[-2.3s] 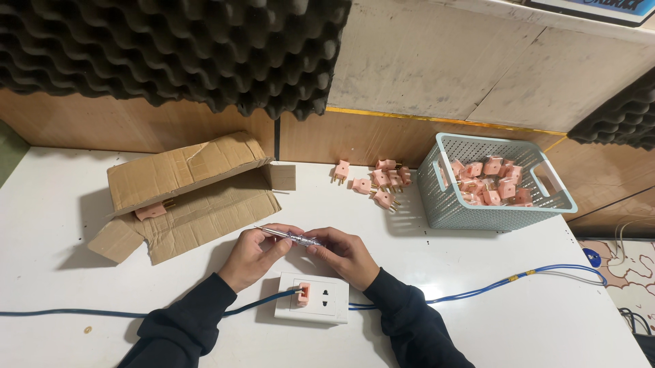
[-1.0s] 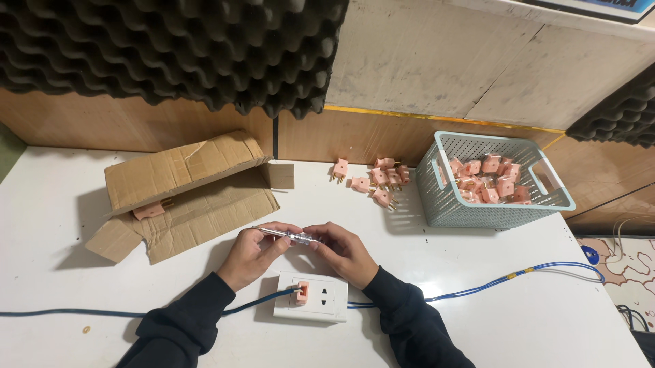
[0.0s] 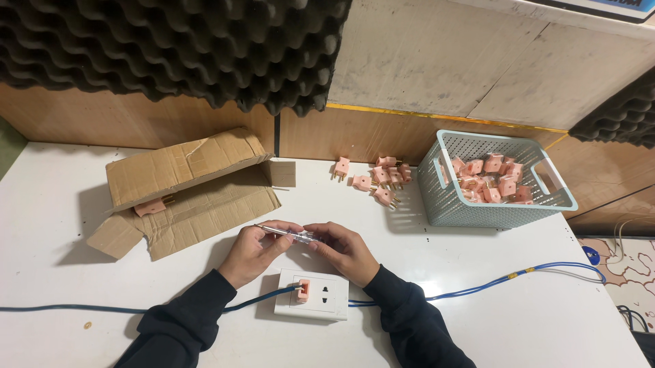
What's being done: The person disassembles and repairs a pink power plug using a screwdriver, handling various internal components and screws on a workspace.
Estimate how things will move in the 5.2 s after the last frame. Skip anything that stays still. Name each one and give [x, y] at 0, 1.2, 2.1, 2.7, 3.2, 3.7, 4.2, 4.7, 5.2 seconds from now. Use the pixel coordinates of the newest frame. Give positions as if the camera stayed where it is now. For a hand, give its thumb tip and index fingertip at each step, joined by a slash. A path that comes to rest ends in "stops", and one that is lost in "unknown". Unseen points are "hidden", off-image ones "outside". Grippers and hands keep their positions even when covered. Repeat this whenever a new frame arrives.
clear-handled tester screwdriver: [290, 234] [294, 230] [331, 214] [325, 220] stops
pink plug with dark blue cable: [304, 290] [304, 290] [304, 290] [304, 290] [310, 287] [314, 278] [342, 278] [340, 283] [333, 286]
left hand: [292, 236]/[301, 230] [295, 236]/[290, 228] [283, 227]/[276, 226] [285, 328]/[296, 270] [289, 319]/[290, 276] [293, 316]/[293, 273] [291, 318]/[289, 273] [292, 316]/[288, 274] [292, 318]/[285, 278]
right hand: [308, 243]/[304, 228] [314, 236]/[309, 225] [347, 223]/[348, 211] [343, 229]/[347, 214] [298, 300]/[296, 281] [301, 287]/[304, 280] [325, 287]/[326, 273] [324, 294]/[321, 282] [324, 300]/[320, 277]

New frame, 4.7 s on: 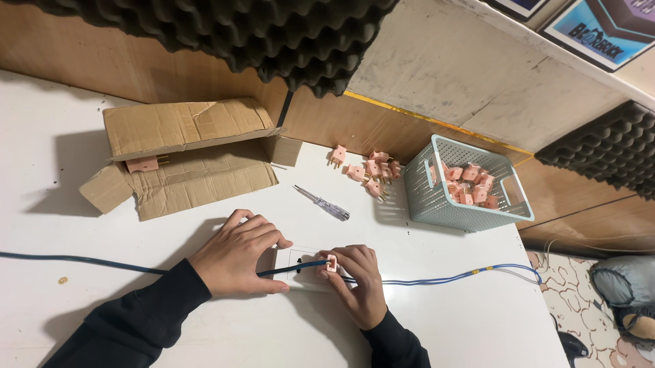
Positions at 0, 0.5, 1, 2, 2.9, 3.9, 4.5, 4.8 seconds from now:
clear-handled tester screwdriver: [322, 203] [322, 203] [323, 202] [310, 209] stops
left hand: [286, 289]/[284, 250] [284, 292]/[281, 253] [299, 194]/[290, 202] [298, 212]/[302, 205] [300, 209]/[295, 210] [302, 214]/[299, 216] stops
right hand: [323, 270]/[319, 259] [321, 277]/[317, 255] [333, 212]/[341, 193] [325, 216]/[325, 210] [331, 216]/[328, 214] [324, 220]/[325, 213] stops

